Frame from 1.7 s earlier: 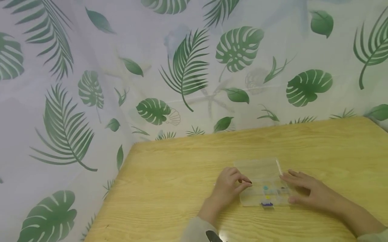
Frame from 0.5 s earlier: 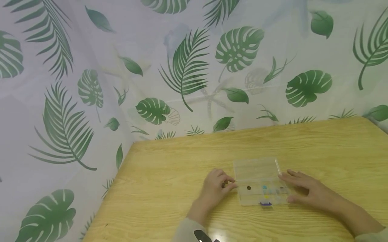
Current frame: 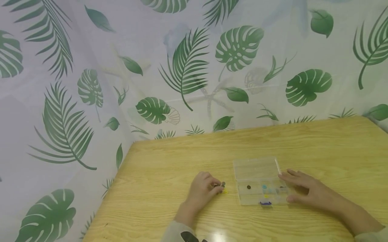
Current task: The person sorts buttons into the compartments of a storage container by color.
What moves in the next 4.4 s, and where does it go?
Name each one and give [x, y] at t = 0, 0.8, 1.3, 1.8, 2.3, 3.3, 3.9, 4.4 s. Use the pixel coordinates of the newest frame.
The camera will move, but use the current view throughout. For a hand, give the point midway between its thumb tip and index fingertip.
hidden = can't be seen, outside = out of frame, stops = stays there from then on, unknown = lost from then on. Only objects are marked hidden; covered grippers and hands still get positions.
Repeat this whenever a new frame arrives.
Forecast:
grayish purple button: hidden [217, 190] [217, 190] [217, 191] [219, 191] [232, 186] [248, 184] [261, 182]
left hand: [226, 182] [222, 187] [223, 188] [223, 189] [223, 188] [235, 182] [248, 180] [261, 179]

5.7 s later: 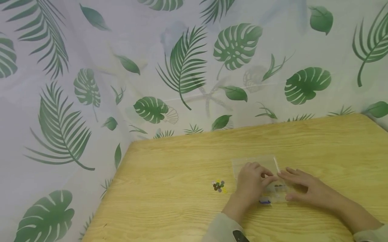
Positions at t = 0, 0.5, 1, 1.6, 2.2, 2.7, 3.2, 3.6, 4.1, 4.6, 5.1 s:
yellow button: [224, 190] [224, 190] [224, 190] [224, 190] [224, 190] [224, 191] [225, 192] [225, 192] [226, 193] [230, 191] [236, 187]
left hand: [273, 173] [263, 174] [250, 173] [237, 174] [230, 181] [229, 186] [229, 187] [229, 187] [229, 188] [232, 185] [238, 182]

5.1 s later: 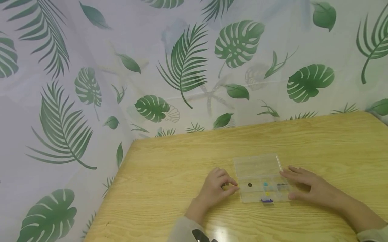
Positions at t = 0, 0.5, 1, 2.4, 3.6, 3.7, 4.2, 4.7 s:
yellow button: [238, 186] [251, 186] [265, 187] [270, 195] stops
left hand: [240, 181] [251, 182] [264, 183] [264, 182] [234, 183] [232, 183] [230, 185] [229, 186]

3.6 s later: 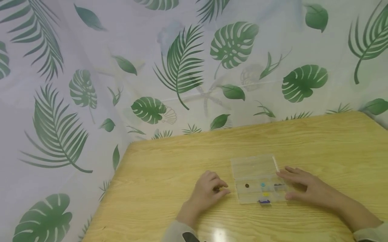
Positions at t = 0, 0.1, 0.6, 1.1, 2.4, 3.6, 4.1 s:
yellow button: hidden hidden [223, 191] [223, 191] [227, 186] [255, 184] [267, 189]
left hand: [231, 184] [229, 183] [227, 186] [227, 187] [230, 182] [255, 180] [266, 184]

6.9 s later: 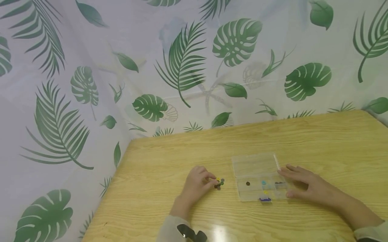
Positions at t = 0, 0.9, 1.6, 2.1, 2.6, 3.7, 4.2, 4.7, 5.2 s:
dark brown button: [216, 187] [216, 186] [216, 186] [216, 186] [216, 182] [233, 178] [246, 178] [245, 184] [245, 184]
left hand: [221, 176] [221, 182] [221, 183] [221, 182] [221, 178] [236, 174] [247, 174] [246, 175] [240, 175]

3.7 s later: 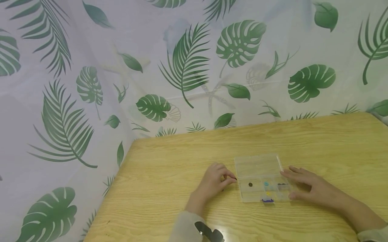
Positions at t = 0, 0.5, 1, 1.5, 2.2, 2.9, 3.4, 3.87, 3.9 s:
dark brown button: [235, 179] [249, 179] [247, 185] stops
left hand: [238, 175] [250, 175] [249, 176] [242, 176] [227, 176] [222, 179] stops

